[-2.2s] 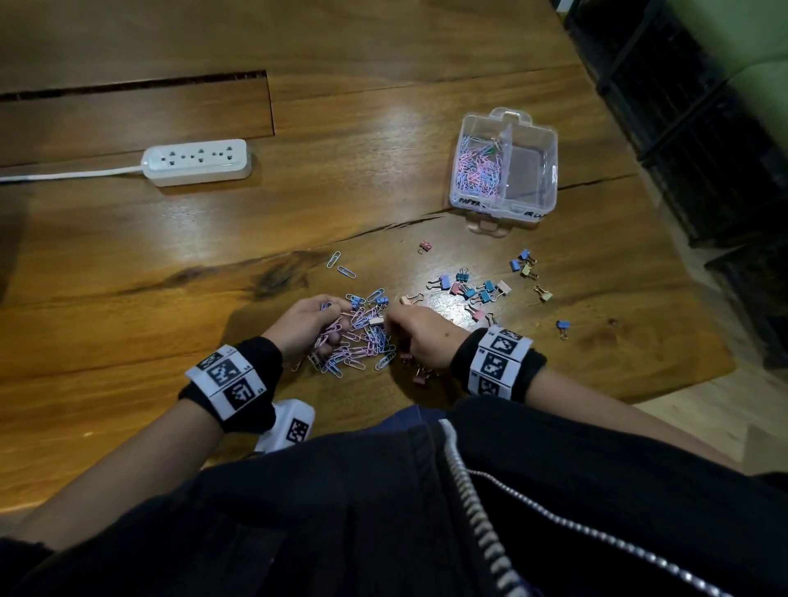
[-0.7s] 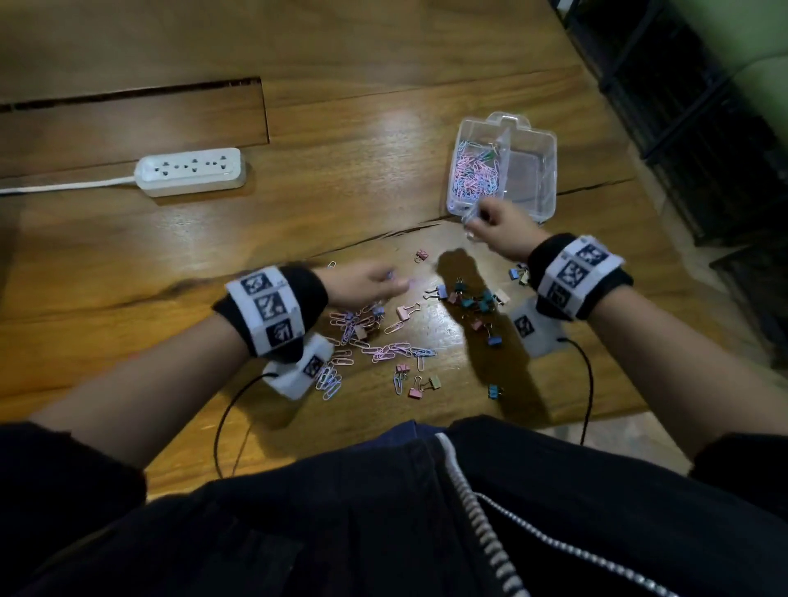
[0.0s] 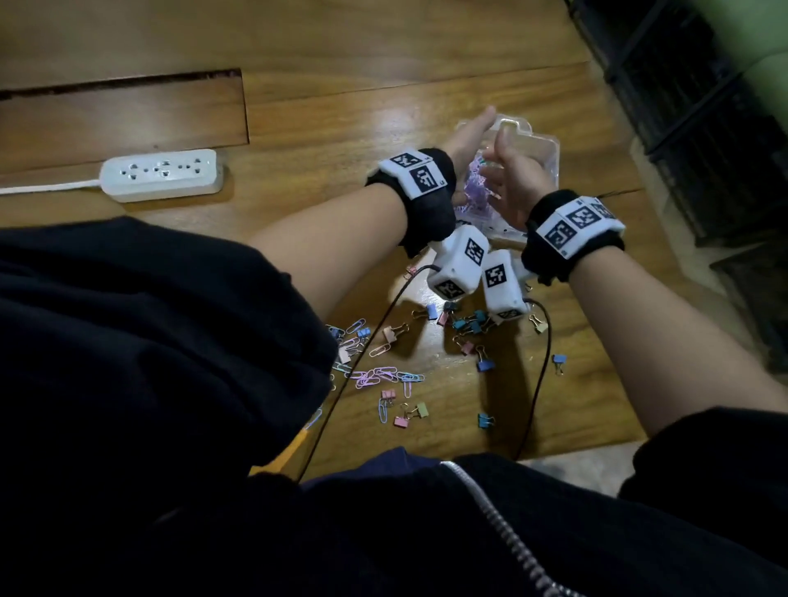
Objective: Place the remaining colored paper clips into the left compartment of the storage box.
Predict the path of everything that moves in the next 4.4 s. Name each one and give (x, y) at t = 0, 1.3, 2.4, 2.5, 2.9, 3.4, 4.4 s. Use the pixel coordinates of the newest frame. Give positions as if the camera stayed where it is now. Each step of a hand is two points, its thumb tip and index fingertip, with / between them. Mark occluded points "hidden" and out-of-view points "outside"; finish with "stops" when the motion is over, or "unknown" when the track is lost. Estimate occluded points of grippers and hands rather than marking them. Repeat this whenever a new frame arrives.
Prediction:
left hand: (502, 114)/(487, 155) (367, 363)/(356, 352) (418, 332)/(424, 307) (392, 326)/(399, 300) (336, 381)/(343, 361) (423, 334)/(436, 305) (345, 354)/(360, 299)
right hand: (496, 127)/(475, 155) (378, 332)/(386, 325) (461, 346)/(475, 326) (441, 370)/(449, 349) (484, 411)/(477, 403) (390, 415)/(428, 395) (407, 417)/(412, 372)

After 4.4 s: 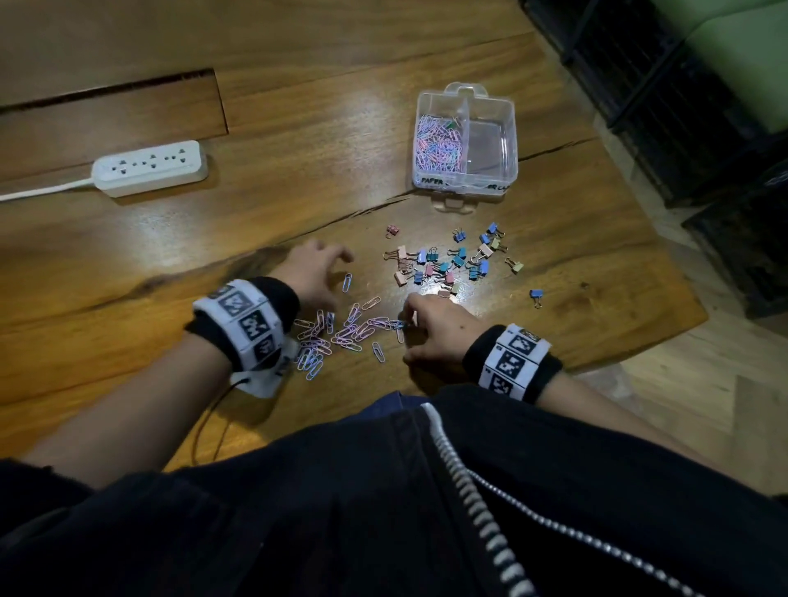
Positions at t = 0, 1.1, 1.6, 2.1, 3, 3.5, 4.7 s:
pile of colored paper clips: (347, 335) (360, 326) (371, 324) (357, 321) (356, 328) (368, 324) (353, 329)
left hand: (340, 307)/(348, 258) (362, 324)/(357, 289) (368, 319)/(370, 313) (335, 287)/(351, 285) (335, 329)/(335, 328) (390, 337)/(349, 298) (361, 374)/(343, 318)
right hand: (402, 356)/(403, 317) (372, 332)/(362, 292) (387, 316)/(389, 306) (395, 301)/(391, 279) (399, 322)/(403, 317) (434, 301)/(420, 304) (399, 289)/(406, 289)

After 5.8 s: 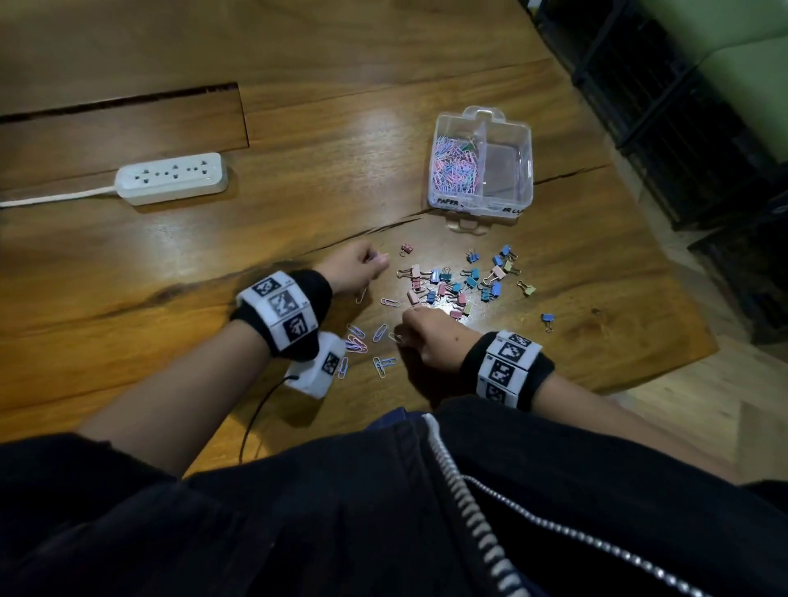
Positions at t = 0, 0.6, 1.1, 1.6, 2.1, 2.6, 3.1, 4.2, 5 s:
pile of colored paper clips: (362, 345) (362, 345) (362, 345) (379, 336) (387, 348) (380, 359) stops
small bunch of paper clips: hidden hidden hidden hidden hidden hidden (400, 345) (421, 351) (440, 336)
left hand: (390, 258)/(379, 269) (467, 154)/(467, 153) (342, 338)/(356, 280) (381, 339)/(369, 274) (379, 372)/(383, 312) (375, 354)/(373, 338) (368, 355)/(375, 338) (368, 372)/(357, 357) (389, 377)/(377, 356)
right hand: (406, 336)/(403, 334) (494, 212)/(484, 205) (459, 147)/(454, 143) (420, 326)/(411, 305) (398, 368)/(391, 311) (396, 347)/(393, 335) (400, 345)/(391, 333) (424, 339)/(420, 338) (449, 318)/(432, 322)

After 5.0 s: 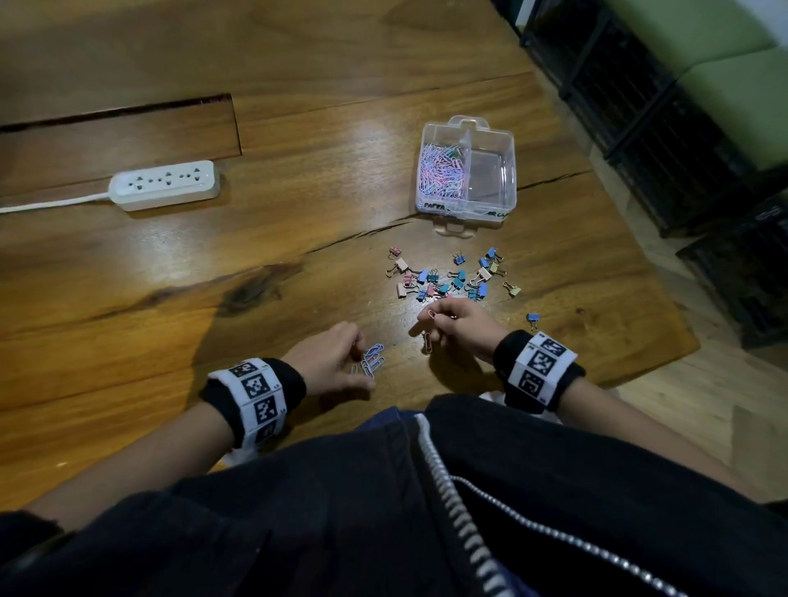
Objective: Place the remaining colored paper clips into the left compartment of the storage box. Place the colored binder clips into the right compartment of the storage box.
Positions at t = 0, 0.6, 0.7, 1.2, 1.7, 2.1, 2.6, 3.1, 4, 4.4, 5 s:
pile of colored paper clips: (372, 359) (380, 347) (371, 327) (341, 330) hidden hidden hidden hidden hidden hidden hidden
small bunch of paper clips: (427, 335) (418, 342) (417, 344) (401, 346) (403, 316) (405, 294) (455, 209) (445, 159) hidden hidden hidden
colored binder clips: (448, 282) (448, 282) (448, 282) (448, 282) (448, 282) (448, 282) (448, 282) (448, 282) (454, 281) (462, 285) (463, 296)
left hand: (377, 376)/(365, 356) (390, 341)/(378, 337) (385, 321)/(377, 327) (339, 327)/(352, 328) (365, 366)/(361, 355) (359, 334)/(352, 346) (372, 177)/(359, 197) (370, 192)/(375, 206) (415, 264)/(424, 229) (414, 288)/(439, 252) (436, 294)/(443, 287)
right hand: (436, 317)/(419, 321) (417, 343)/(423, 336) (417, 344)/(419, 338) (403, 348)/(396, 356) (372, 404)/(361, 397) (398, 309)/(402, 312) (450, 196)/(442, 203) (447, 152)/(438, 168) (511, 323)/(518, 279) (483, 309)/(504, 246) (489, 302)/(487, 292)

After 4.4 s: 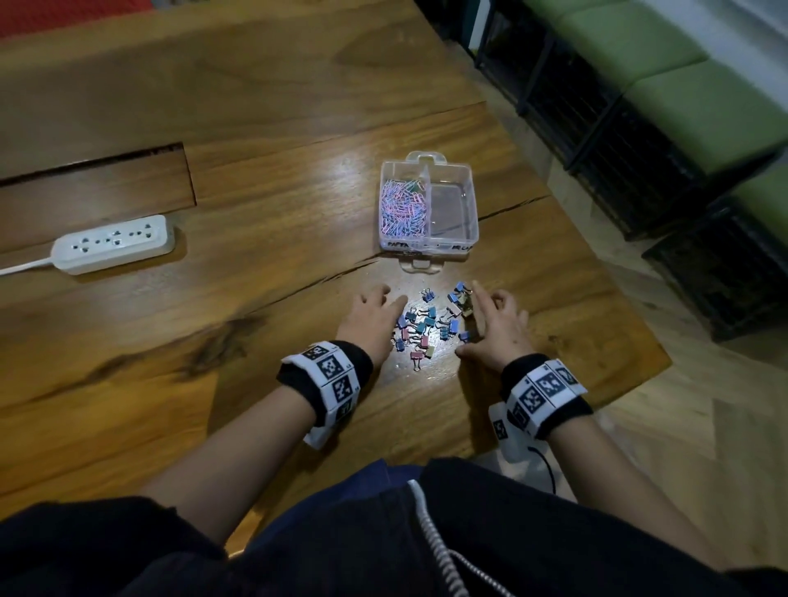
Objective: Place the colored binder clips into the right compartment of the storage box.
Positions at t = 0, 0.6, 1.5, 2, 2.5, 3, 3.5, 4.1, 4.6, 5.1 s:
colored binder clips: (431, 326) (433, 337) (442, 333) (442, 336) (442, 342) (439, 344) (439, 344) (441, 345) (437, 339) (451, 348)
left hand: (384, 332)/(406, 292) (406, 336)/(414, 328) (441, 233)/(456, 202) (413, 375)/(437, 301) (418, 349)/(424, 331) (453, 249)/(457, 243) (458, 266)/(466, 246) (420, 337)/(432, 316) (413, 329)/(424, 329) (463, 218)/(460, 202)
right hand: (456, 347)/(471, 281) (461, 339)/(458, 329) (471, 226)/(482, 214) (467, 352)/(444, 283) (463, 339)/(452, 325) (472, 334)/(467, 328) (474, 331)/(466, 318) (473, 261)/(469, 259) (459, 357)/(438, 319) (466, 348)/(460, 339)

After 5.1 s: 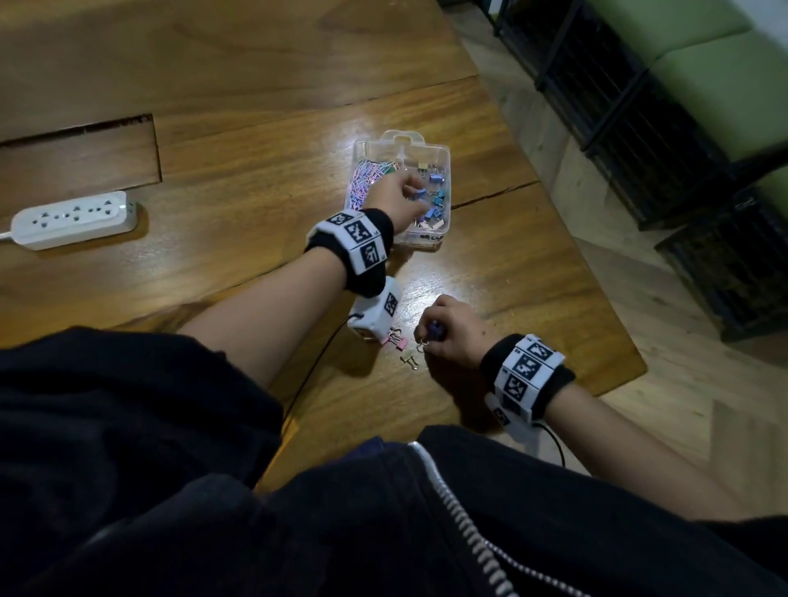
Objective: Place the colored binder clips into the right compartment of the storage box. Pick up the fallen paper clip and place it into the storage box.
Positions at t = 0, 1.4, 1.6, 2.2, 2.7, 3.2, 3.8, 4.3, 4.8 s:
colored binder clips: (411, 342) (409, 349) (423, 334) (423, 198) (426, 199) (426, 199) hidden hidden hidden
left hand: (427, 207)/(427, 189) (387, 320)/(392, 315) (423, 239)/(430, 228) (405, 230)/(415, 220) (433, 318)/(439, 310) (463, 523)/(472, 508) (401, 501)/(404, 484) (418, 524)/(421, 513) (322, 477)/(331, 437)
right hand: (425, 344)/(421, 334) (416, 352)/(405, 342) (431, 345)/(416, 336) (436, 205)/(436, 186) (441, 307)/(434, 299) (488, 473)/(484, 466) (502, 571)/(497, 559) (489, 581)/(485, 561) (441, 581)/(436, 560)

